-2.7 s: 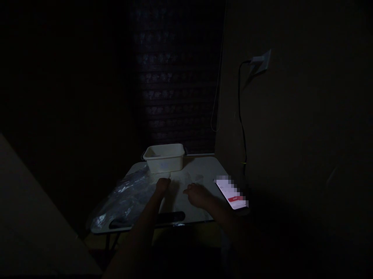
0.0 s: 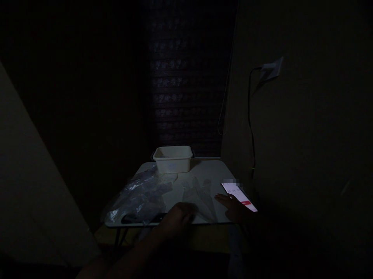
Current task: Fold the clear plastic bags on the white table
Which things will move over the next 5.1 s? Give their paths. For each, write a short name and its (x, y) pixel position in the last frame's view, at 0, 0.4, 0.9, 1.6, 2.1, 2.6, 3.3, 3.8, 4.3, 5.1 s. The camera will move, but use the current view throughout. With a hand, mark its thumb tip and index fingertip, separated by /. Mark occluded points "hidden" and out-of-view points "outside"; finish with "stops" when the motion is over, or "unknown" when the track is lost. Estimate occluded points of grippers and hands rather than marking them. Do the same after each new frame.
right hand: (228, 213)/(214, 198) (211, 200)/(206, 200) (211, 192)/(209, 191) (210, 198)/(210, 192) (213, 200)/(209, 190) (202, 192)/(199, 186) (200, 201)/(202, 191) (202, 195)/(201, 186) (199, 201)/(201, 190) (198, 198)/(197, 189)

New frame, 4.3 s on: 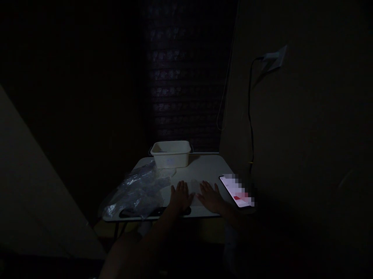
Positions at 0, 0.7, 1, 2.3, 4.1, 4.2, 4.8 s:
small clear plastic bag: (195, 190) (194, 189) (195, 189) (193, 183) (191, 191) stops
left hand: (193, 194)/(186, 184) (194, 193)/(190, 184) (190, 192)/(185, 183) (183, 178)/(186, 179) (182, 189)/(183, 192) (182, 189)/(183, 192) (180, 190)/(182, 188)
right hand: (197, 195)/(199, 185) (197, 192)/(195, 183) (199, 193)/(200, 184) (213, 168)/(205, 173) (202, 189)/(200, 186) stops

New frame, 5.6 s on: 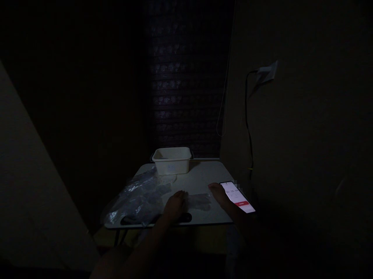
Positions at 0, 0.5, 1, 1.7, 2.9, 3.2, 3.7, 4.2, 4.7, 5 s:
small clear plastic bag: (197, 201) (188, 201) (187, 201) (195, 201) (194, 201) (195, 201) (189, 200) (192, 201) (192, 201) (189, 195)
left hand: (186, 202)/(188, 195) (185, 207)/(183, 196) (185, 208)/(182, 197) (186, 208)/(183, 197) (189, 208)/(186, 197) (189, 208)/(187, 198) (181, 201)/(182, 202) (181, 199)/(183, 204) unknown
right hand: (210, 188)/(208, 187) (189, 202)/(185, 194) (186, 207)/(187, 196) (204, 203)/(205, 193) (198, 202)/(199, 192) (203, 200)/(205, 191) (196, 208)/(191, 200) (196, 232)/(191, 208) (198, 206)/(195, 207) (191, 207)/(187, 202)

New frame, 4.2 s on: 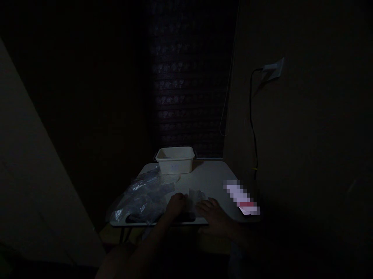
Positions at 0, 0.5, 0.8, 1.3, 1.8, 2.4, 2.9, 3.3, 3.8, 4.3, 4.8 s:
small clear plastic bag: (195, 201) (195, 201) (192, 195) (196, 197) (197, 195) (197, 194) (202, 205) (202, 209) (203, 208) stops
right hand: (200, 232)/(194, 207) (202, 206)/(198, 206) (194, 207)/(190, 202) (201, 189)/(198, 191) (201, 190)/(202, 193) (203, 192)/(202, 192) (211, 193)/(206, 192) (202, 204)/(198, 195) (201, 211)/(197, 201) (200, 212)/(197, 201) (206, 197)/(204, 186)

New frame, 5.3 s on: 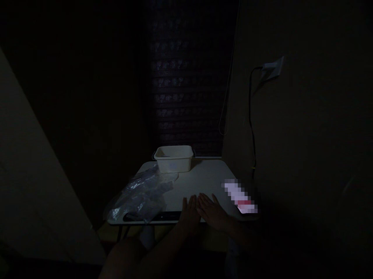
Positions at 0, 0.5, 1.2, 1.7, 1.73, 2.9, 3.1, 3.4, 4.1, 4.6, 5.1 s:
left hand: (207, 226)/(203, 202) (204, 222)/(203, 203) (195, 197)/(196, 203) (204, 218)/(197, 193) (205, 221)/(198, 195) (206, 222)/(199, 198) (205, 222)/(199, 198) (205, 223)/(197, 197) (207, 226)/(200, 197) (207, 227)/(199, 196) unknown

